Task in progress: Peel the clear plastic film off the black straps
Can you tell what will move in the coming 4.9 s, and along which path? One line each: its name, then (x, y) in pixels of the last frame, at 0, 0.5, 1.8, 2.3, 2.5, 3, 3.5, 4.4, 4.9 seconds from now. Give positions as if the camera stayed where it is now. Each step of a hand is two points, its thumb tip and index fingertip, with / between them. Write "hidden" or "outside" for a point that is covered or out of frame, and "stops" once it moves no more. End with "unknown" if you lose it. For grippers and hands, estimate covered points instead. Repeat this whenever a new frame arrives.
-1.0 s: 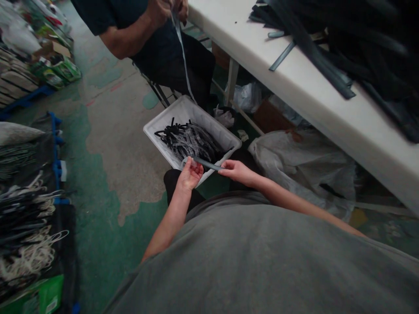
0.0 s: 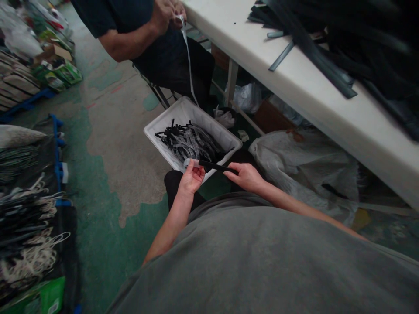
black strap: (216, 167) (216, 173) (222, 173) (222, 170) (218, 155) (233, 180) (228, 177) (228, 171) (225, 174)
clear plastic sleeve: (190, 163) (196, 165) (193, 164) (201, 158) (197, 122) (209, 170) (204, 168) (216, 166) (212, 167)
left hand: (192, 159)/(195, 162) (207, 165)/(209, 166) (213, 168)/(212, 168) (214, 160)/(214, 160) (203, 142)/(206, 144) (217, 173)/(213, 175) (216, 172)/(211, 174) (219, 170)/(214, 170) (213, 169)/(209, 170)
right hand: (225, 173)/(227, 176) (216, 183)/(215, 171) (225, 176)/(231, 181) (225, 172)/(230, 177) (222, 162)/(224, 170) (238, 183)/(247, 193) (232, 180)/(239, 189) (226, 175)/(231, 182) (230, 173)/(220, 167)

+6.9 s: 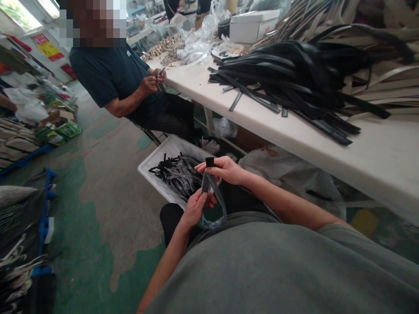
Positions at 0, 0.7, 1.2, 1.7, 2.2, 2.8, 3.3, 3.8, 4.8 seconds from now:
black strap: (215, 225) (210, 183) (220, 199) hidden hidden hidden hidden hidden hidden
clear plastic sleeve: (213, 226) (207, 195) (202, 216) hidden hidden hidden hidden hidden hidden
black strap: hidden hidden hidden (260, 206) (287, 214) (293, 214) (236, 202) (211, 184) (191, 161)
clear plastic sleeve: hidden hidden hidden hidden hidden (268, 178) (223, 193) (194, 182) (181, 177)
left hand: (207, 193)/(212, 199) (213, 200)/(216, 204) (187, 191)/(190, 194) (170, 176)/(169, 177) (201, 199)/(201, 196) (225, 197)/(228, 202) (221, 187)/(224, 188) (194, 178)/(196, 173) (160, 205)/(165, 195)
right hand: (205, 170)/(197, 171) (207, 173)/(202, 178) (235, 182)/(231, 182) (260, 202)/(254, 202) (269, 182)/(270, 183) (266, 183)/(266, 186) (236, 202)/(237, 207) (204, 174)/(202, 190) (176, 173)/(180, 174)

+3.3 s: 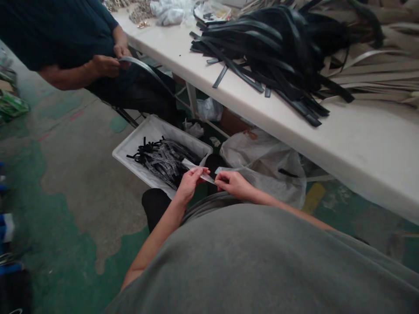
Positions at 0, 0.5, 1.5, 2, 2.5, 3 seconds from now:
black strap: (217, 183) (190, 166) (167, 141) (170, 156) (169, 159) (180, 180)
clear plastic sleeve: (204, 175) (173, 165) (156, 160) (170, 173) (168, 172) (161, 171)
left hand: (202, 169)/(205, 170) (172, 161)/(174, 155) (128, 190)/(135, 179) (178, 180)/(178, 179) (180, 187)/(180, 190) (164, 168)/(166, 173)
right hand: (216, 183)/(217, 187) (183, 155)/(182, 173) (150, 154)/(156, 156) (164, 163)/(169, 166) (164, 164)/(168, 167) (172, 189)/(179, 195)

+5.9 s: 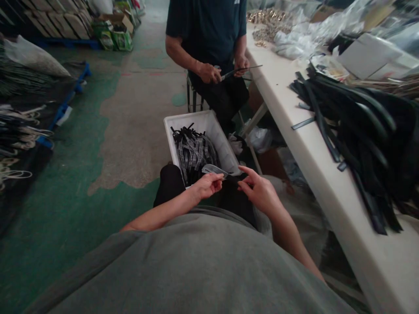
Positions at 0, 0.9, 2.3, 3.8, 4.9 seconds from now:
black strap: (234, 177) (237, 185) (217, 215) (202, 163) hidden
clear plastic sleeve: (213, 170) (207, 169) (217, 215) (196, 158) hidden
left hand: (224, 177)/(220, 178) (214, 172)/(211, 173) (222, 180)/(226, 180) (201, 132)/(196, 128) (231, 208)/(228, 205)
right hand: (236, 181)/(234, 167) (255, 207)/(250, 193) (255, 158)/(243, 159) (233, 188)/(229, 177) (278, 214)/(276, 211)

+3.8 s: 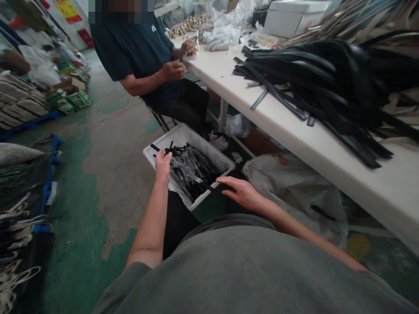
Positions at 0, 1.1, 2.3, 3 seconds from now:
clear plastic sleeve: hidden hidden (221, 176) (210, 182)
left hand: (174, 152)/(169, 149) (235, 210)/(232, 207) (220, 180)/(220, 174) (211, 196)/(213, 193)
right hand: (225, 192)/(217, 182) (283, 192)/(281, 188) (218, 158)/(215, 162) (207, 153)/(206, 156)

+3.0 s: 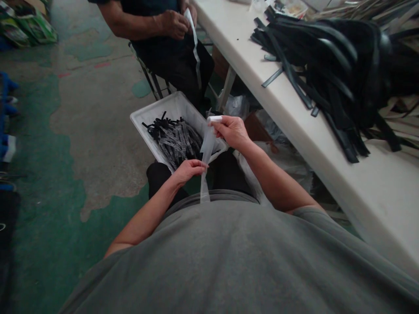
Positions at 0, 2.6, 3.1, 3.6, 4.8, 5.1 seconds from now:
clear plastic sleeve: (207, 155) hidden hidden (229, 159) (281, 141) (253, 166)
bunch of black straps: hidden (347, 87) (345, 90) (375, 141) (259, 184) (260, 171)
right hand: (210, 124)/(207, 127) (328, 103)/(340, 99) (343, 94)/(351, 94) (366, 130)/(368, 139) (272, 208)/(262, 199) (271, 157)/(252, 155)

